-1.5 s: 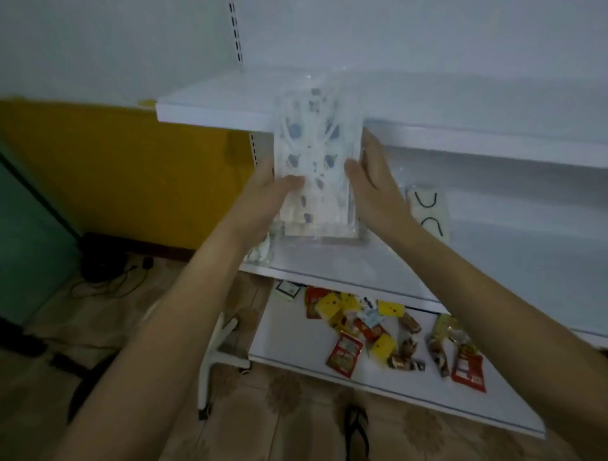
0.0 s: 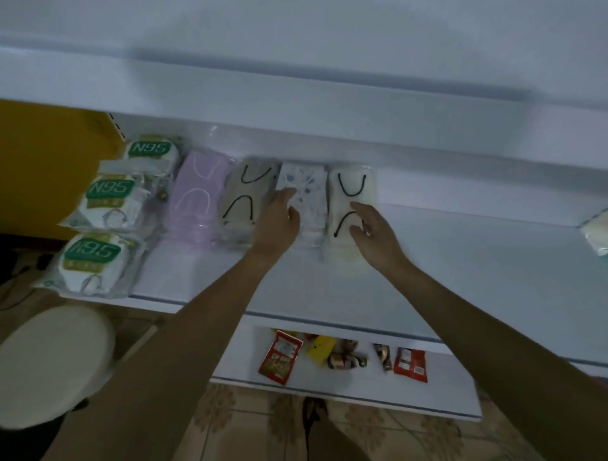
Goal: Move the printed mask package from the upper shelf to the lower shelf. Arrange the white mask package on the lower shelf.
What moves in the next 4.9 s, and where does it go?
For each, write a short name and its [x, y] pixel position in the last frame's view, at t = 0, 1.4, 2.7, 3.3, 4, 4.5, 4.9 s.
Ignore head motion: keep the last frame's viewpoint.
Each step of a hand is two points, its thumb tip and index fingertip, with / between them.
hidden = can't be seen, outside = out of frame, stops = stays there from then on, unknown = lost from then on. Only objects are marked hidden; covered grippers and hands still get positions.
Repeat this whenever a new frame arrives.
blue-printed mask packages: [303, 190] [282, 188] stops
white mask packages with black loops: [351, 202] [389, 218] [476, 299] [463, 299] [501, 287] [561, 235] [550, 222]
left hand: [289, 208]/[292, 190] [393, 254]/[345, 226] [445, 306]/[436, 260] [439, 308]/[431, 263] [467, 286]/[448, 250] [529, 246]/[519, 204] [542, 222]/[519, 198]
right hand: [351, 225]/[350, 202] [423, 251]/[430, 236] [547, 285]/[526, 290] [526, 278]/[519, 283] [545, 318]/[556, 289] outside [598, 224]/[592, 218]

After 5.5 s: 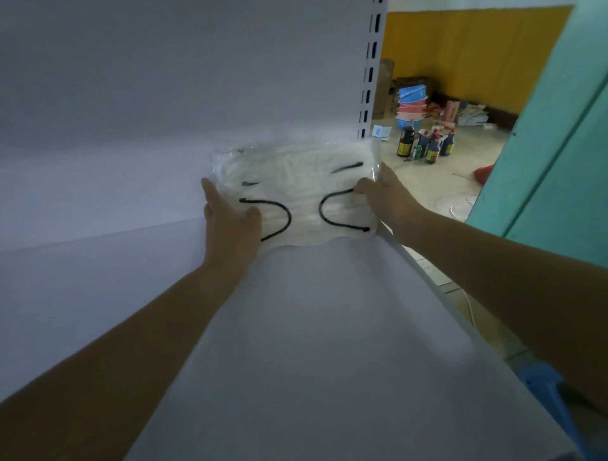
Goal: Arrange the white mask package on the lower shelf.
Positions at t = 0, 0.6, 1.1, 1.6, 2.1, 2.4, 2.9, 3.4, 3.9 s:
white mask packages with black loops: [296, 197] [301, 202] [304, 201] [306, 201] [303, 202] [297, 182] stops
left hand: [249, 208]/[214, 178] [259, 207]/[210, 180] [260, 215]/[219, 168] [257, 217]/[206, 172] [250, 223]/[199, 172] [160, 237]/[103, 167] outside outside outside
right hand: [347, 184]/[354, 174] [357, 187]/[349, 188] [352, 191]/[349, 177] [355, 189]/[389, 162] [356, 192]/[394, 153] [221, 229]/[258, 158] outside outside outside

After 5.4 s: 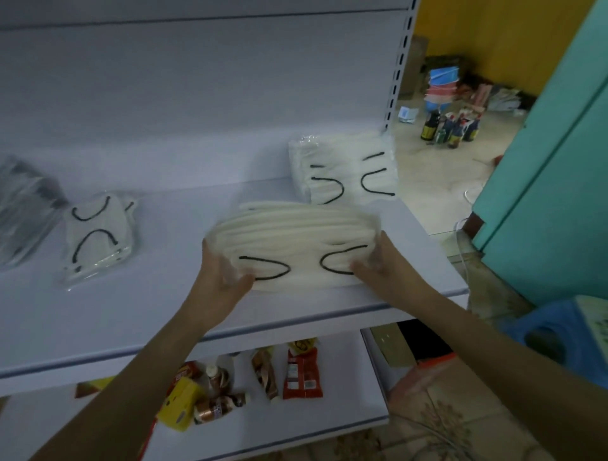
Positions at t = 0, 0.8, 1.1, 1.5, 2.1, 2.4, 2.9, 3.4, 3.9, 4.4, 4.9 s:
white mask packages with black loops: [296, 247] [347, 196] [340, 195] [337, 205] [344, 213] [347, 215] [341, 218] [342, 219] [351, 213] [352, 199] [352, 199]
left hand: [253, 273]/[234, 227] [335, 201]/[293, 174] [321, 210]/[281, 165] [322, 204]/[290, 166] [343, 206]/[329, 173] [321, 170]/[294, 151] [319, 185]/[292, 159] [312, 170]/[283, 158] [347, 246]/[329, 195] [265, 223]/[245, 187] [103, 278]/[94, 259]
right hand: [353, 258]/[361, 245] [388, 194]/[387, 189] [381, 200]/[377, 187] [369, 192]/[393, 153] [357, 193]/[357, 165] [383, 161]/[387, 142] [379, 166]/[383, 147] [387, 167]/[389, 152] [374, 226]/[381, 187] [311, 240]/[305, 195] [107, 255]/[133, 224]

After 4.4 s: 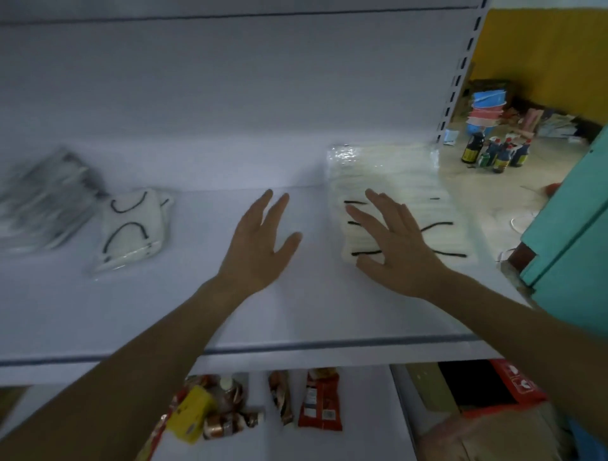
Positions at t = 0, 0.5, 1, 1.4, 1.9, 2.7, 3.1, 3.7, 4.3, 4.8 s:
white mask packages with black loops: [131, 226] [131, 226] [168, 219] [218, 231] [279, 239] [391, 260] [410, 269] [394, 269] [409, 280] [410, 273]
left hand: [302, 228]/[283, 188] [128, 272]/[122, 252] [105, 277]/[124, 256] [145, 247]/[73, 174] [225, 247]/[176, 191] [346, 278]/[305, 210] [375, 243]/[344, 220] [358, 253]/[339, 207] [399, 285]/[377, 238] [406, 273]/[375, 239]
right hand: [353, 252]/[348, 202] [135, 247]/[164, 219] [143, 244]/[170, 217] [244, 247]/[215, 202] [330, 241]/[350, 190] [469, 248]/[477, 220] [480, 255]/[502, 229] [454, 253]/[472, 211] [448, 269]/[438, 235] [438, 291]/[427, 239]

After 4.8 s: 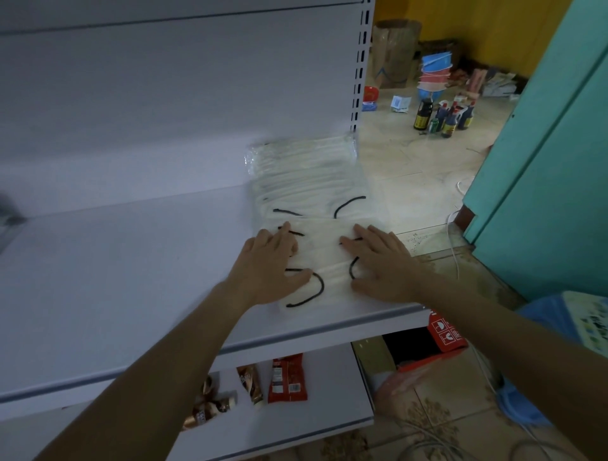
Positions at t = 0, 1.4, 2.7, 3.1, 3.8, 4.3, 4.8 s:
white mask packages with black loops: [328, 264] [334, 264] [332, 284] [332, 284] [332, 284] [332, 284] [335, 274]
left hand: [315, 270]/[295, 237] [330, 271]/[317, 248] [299, 220]/[287, 195] [300, 199]/[282, 182] [282, 177]/[259, 157] [279, 217]/[260, 189] [320, 297]/[313, 240]
right hand: [348, 279]/[339, 233] [355, 231]/[355, 210] [332, 203]/[334, 176] [317, 190]/[318, 172] [319, 164]/[322, 137] [371, 196]/[383, 166] [360, 286]/[358, 223]

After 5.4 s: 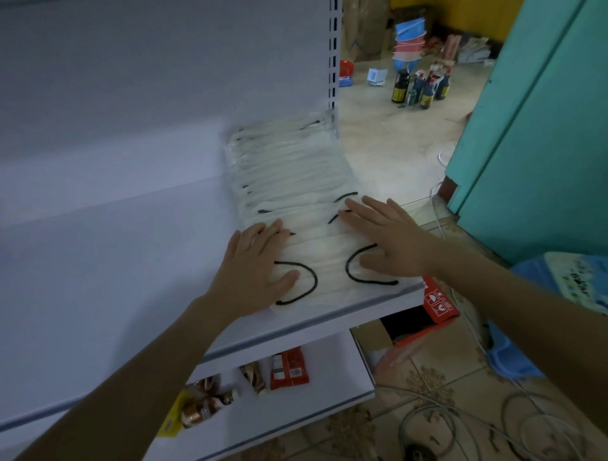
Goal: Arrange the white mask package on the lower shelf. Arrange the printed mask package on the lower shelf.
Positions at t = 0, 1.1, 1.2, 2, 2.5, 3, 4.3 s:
blue-printed mask packages: hidden outside outside outside outside outside [58, 318]
white mask packages with black loops: [325, 259] [327, 245] stops
left hand: [299, 273]/[289, 226] [197, 254]/[151, 216] [137, 294]/[85, 251] outside outside outside outside
right hand: [352, 256]/[339, 206] [266, 251]/[261, 193] [207, 301]/[208, 230] outside outside outside [34, 352]/[2, 307]

